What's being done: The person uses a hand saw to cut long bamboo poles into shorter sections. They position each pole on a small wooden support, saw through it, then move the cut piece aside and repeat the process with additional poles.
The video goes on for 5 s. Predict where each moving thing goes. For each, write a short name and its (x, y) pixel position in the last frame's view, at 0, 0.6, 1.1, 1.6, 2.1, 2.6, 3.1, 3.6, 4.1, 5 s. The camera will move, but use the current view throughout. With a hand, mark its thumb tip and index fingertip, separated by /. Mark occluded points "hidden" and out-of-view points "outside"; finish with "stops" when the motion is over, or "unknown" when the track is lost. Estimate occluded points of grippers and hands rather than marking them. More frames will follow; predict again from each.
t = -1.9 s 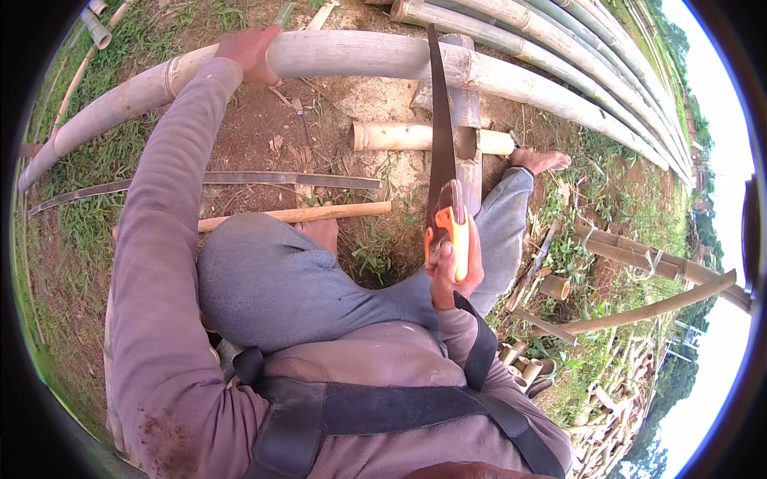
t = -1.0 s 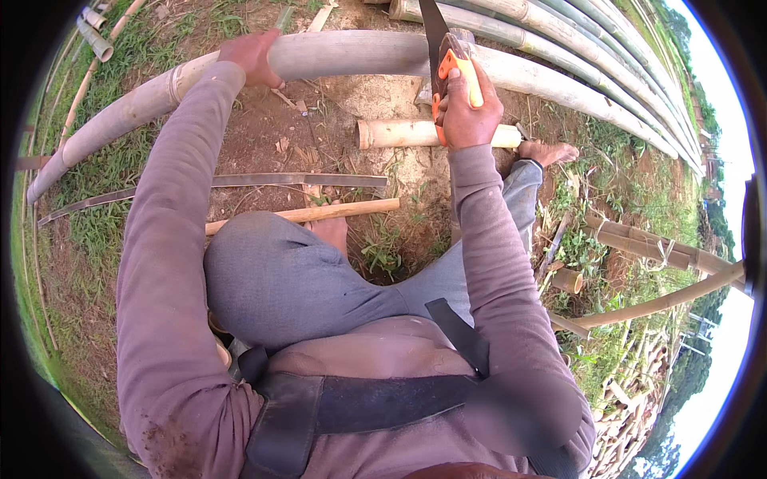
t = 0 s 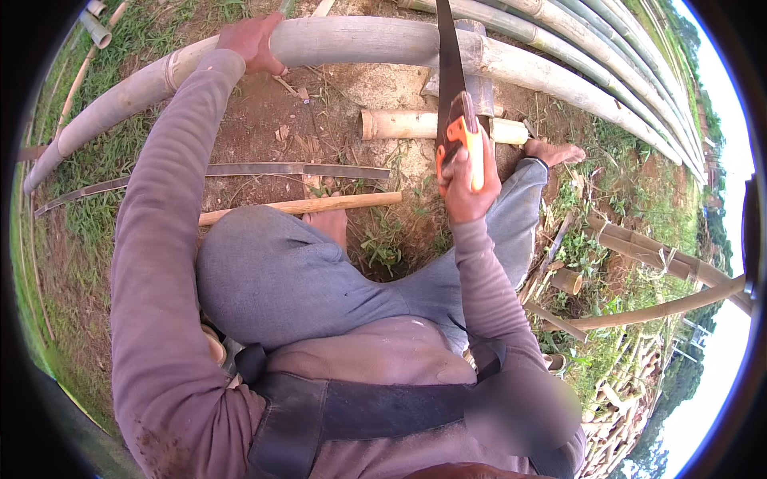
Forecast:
hand saw with orange handle: (457, 105) (459, 74) (454, 110) (470, 72) (471, 121) (469, 171) (473, 192) (465, 193) (459, 156) (466, 53)
long pale bamboo pole with brown scars: (575, 89) (583, 95) (577, 90) (590, 94) (579, 92) (575, 91) (573, 89) (566, 93) (543, 85) (579, 100)
left hand: (274, 69)/(278, 18) (277, 68)/(281, 18) (272, 67)/(275, 18) (273, 76)/(269, 26) (270, 76)/(267, 26) (270, 79)/(268, 30) (268, 78)/(264, 26) (264, 75)/(263, 30) (265, 77)/(264, 28) (277, 71)/(276, 25)
right hand: (460, 155)/(473, 135) (459, 131)/(474, 111) (455, 166)/(470, 148) (471, 116)/(481, 107) (471, 171)/(491, 150) (472, 212)/(488, 191) (470, 237)/(492, 211) (464, 239)/(483, 217) (453, 208)/(477, 185) (458, 95)/(475, 79)

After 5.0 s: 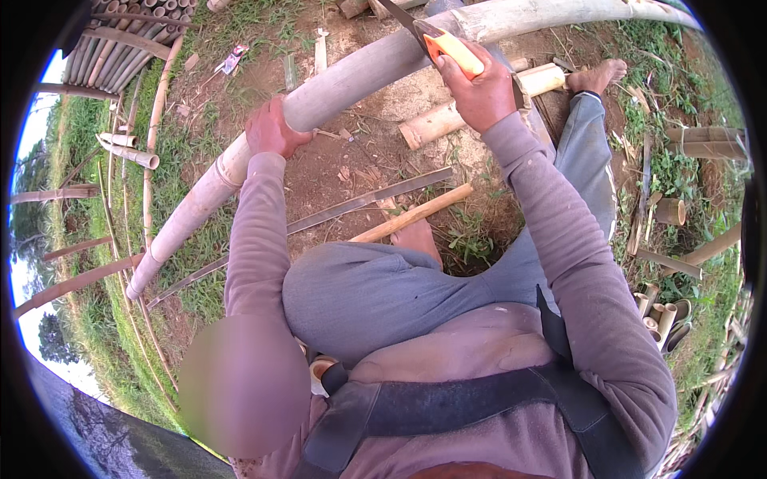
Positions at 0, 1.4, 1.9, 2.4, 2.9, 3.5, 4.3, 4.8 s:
hand saw with orange handle: (429, 36) (443, 75) (509, 163) (485, 130) (464, 105) (480, 129) (458, 94) (490, 141)
pale grey bamboo section: (240, 156) (238, 165) (238, 176) (237, 177) (241, 174) (242, 178) (245, 173) (249, 181)
long pale bamboo pole with brown scars: (569, 8) (580, 7) (557, 10) (550, 4) (558, 3) (552, 6) (557, 3) (548, 7)
left hand: (306, 132)/(282, 99) (305, 150)/(279, 111) (304, 151)/(276, 114) (304, 150)/(281, 116) (301, 145)/(279, 111) (307, 152)/(282, 114) (311, 150)/(288, 113) (313, 155)/(289, 116)
right hand: (448, 76)/(455, 52) (455, 116)/(469, 87) (544, 222)/(545, 191) (522, 175)/(523, 148) (496, 139)/(498, 113) (516, 181)/(520, 153) (491, 130)/(493, 106) (519, 189)/(526, 157)

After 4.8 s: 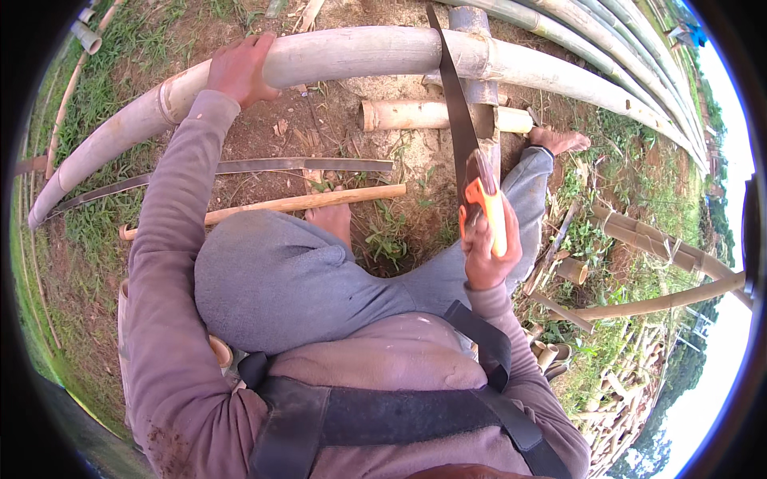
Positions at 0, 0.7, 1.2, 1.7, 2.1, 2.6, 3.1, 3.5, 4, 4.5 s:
hand saw with orange handle: (470, 162) (461, 51) (462, 89) (462, 129) (469, 200) (474, 157) (460, 103) (462, 63) (456, 91) (462, 141)
long pale bamboo pole with brown scars: (581, 84) (602, 95) (591, 88) (582, 83) (580, 76) (584, 80) (590, 83) (594, 92) (588, 88) (580, 83)
right hand: (479, 217)/(495, 191) (468, 72)/(472, 64) (475, 134)/(488, 115) (474, 181)/(488, 161) (475, 261)/(480, 258) (486, 212)/(488, 209) (469, 144)/(467, 148) (461, 76)/(460, 89) (461, 126)/(462, 132) (471, 185)/(471, 185)

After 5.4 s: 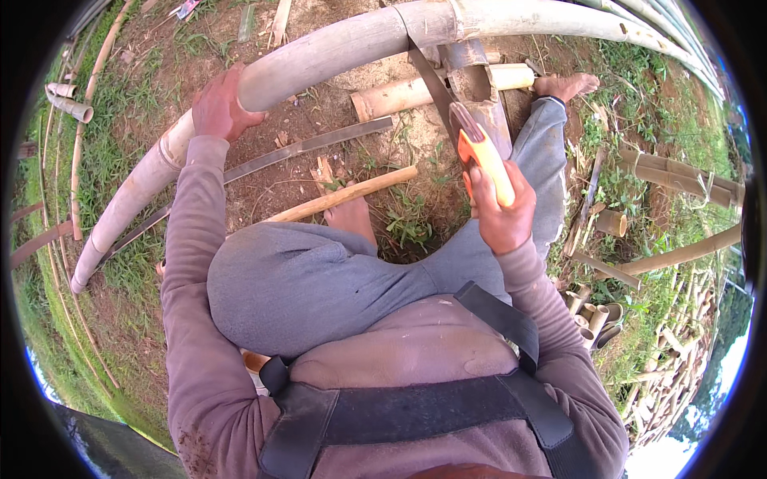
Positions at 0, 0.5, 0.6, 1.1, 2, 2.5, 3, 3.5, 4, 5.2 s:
hand saw with orange handle: (457, 117) (430, 54) (464, 142) (423, 55) (426, 17) (426, 33) (446, 88) (460, 134) (474, 171) (455, 131)
pale grey bamboo section: (183, 137) (185, 128) (185, 134) (245, 93) (255, 87) (257, 87) (265, 87) (190, 130) (239, 99) (241, 92)
long pale bamboo pole with brown scars: (575, 20) (576, 29) (518, 24) (567, 23) (569, 31) (568, 33) (574, 29) (579, 28) (505, 30) (480, 32)
right hand: (470, 174)/(473, 170) (437, 94)/(443, 97) (474, 203)/(477, 199) (419, 100)/(434, 86) (428, 41)/(447, 45) (424, 54)/(442, 62) (446, 132)/(462, 122) (471, 189)/(485, 178) (480, 231)/(495, 220) (460, 185)/(476, 178)

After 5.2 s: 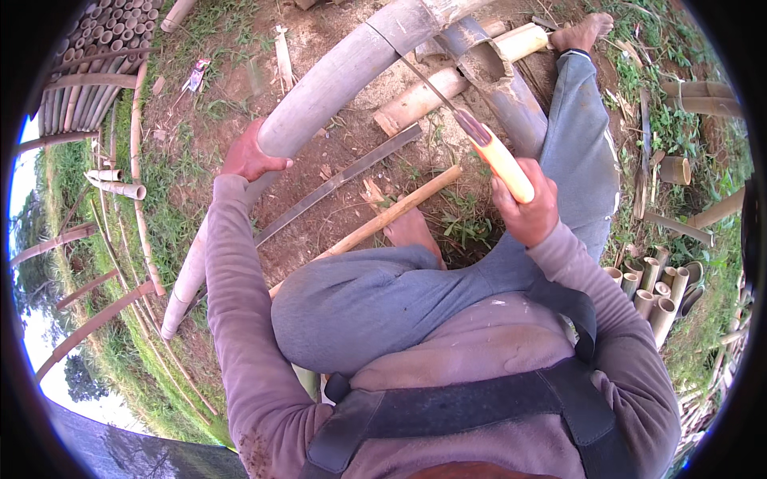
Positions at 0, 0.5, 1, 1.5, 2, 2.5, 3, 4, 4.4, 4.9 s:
hand saw with orange handle: (467, 123) (466, 126) (432, 88) (499, 177) (471, 157) (422, 85) (442, 119) (460, 168) stops
pale grey bamboo section: (268, 146) (273, 155) (288, 162) (275, 163) (271, 155) (277, 153) (276, 150) (272, 246) (278, 238) (251, 347)
long pale bamboo pole with brown scars: (461, 6) (473, 6) outside (482, 16) (474, 4) (475, 13) (472, 11) outside stops
left hand: (285, 165)/(266, 121) (291, 167)/(262, 129) (303, 177)/(270, 139) (296, 181)/(265, 136) (289, 177)/(263, 134) (296, 174)/(271, 129) (289, 172)/(264, 128) (234, 311)/(247, 283) (248, 295)/(244, 252) (245, 414)/(235, 383)
right hand: (490, 177)/(504, 165) (495, 187)/(509, 172) (451, 142)/(464, 127) (513, 230)/(525, 225) (496, 208)/(507, 201) (447, 129)/(458, 121) (460, 163)/(472, 153) (593, 16)/(572, 20) outside outside

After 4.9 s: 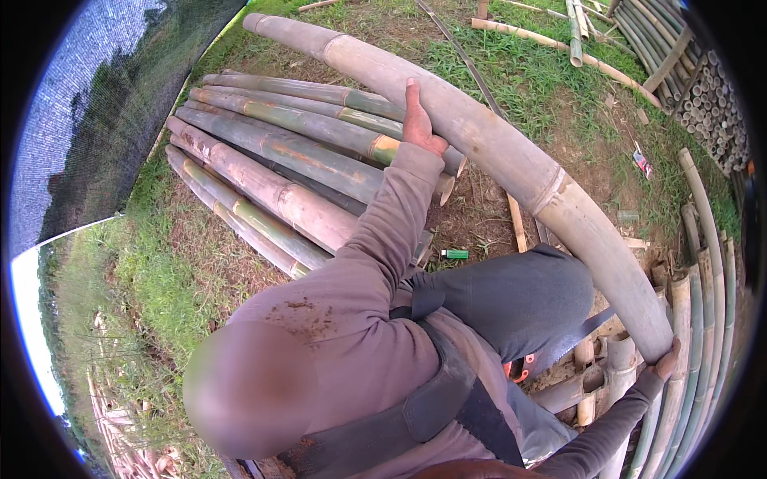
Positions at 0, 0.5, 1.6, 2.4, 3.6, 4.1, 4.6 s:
pale grey bamboo section: (473, 129) (343, 118) stops
long pale bamboo pole with brown scars: (620, 389) (620, 389) (620, 389) (659, 419) (627, 313) (600, 264) (637, 226)
left hand: (409, 78)/(435, 84) (363, 89)/(350, 72) (607, 279)/(611, 264) (620, 201)/(616, 204) (529, 62)/(536, 78) (573, 151)/(568, 161) (572, 161)/(570, 167)
right hand: (677, 337)/(668, 329) (477, 213)/(496, 192) (539, 384)/(538, 386) (605, 461)/(597, 442) (644, 358)/(642, 338) (601, 313)/(603, 310) (602, 387)/(636, 379)

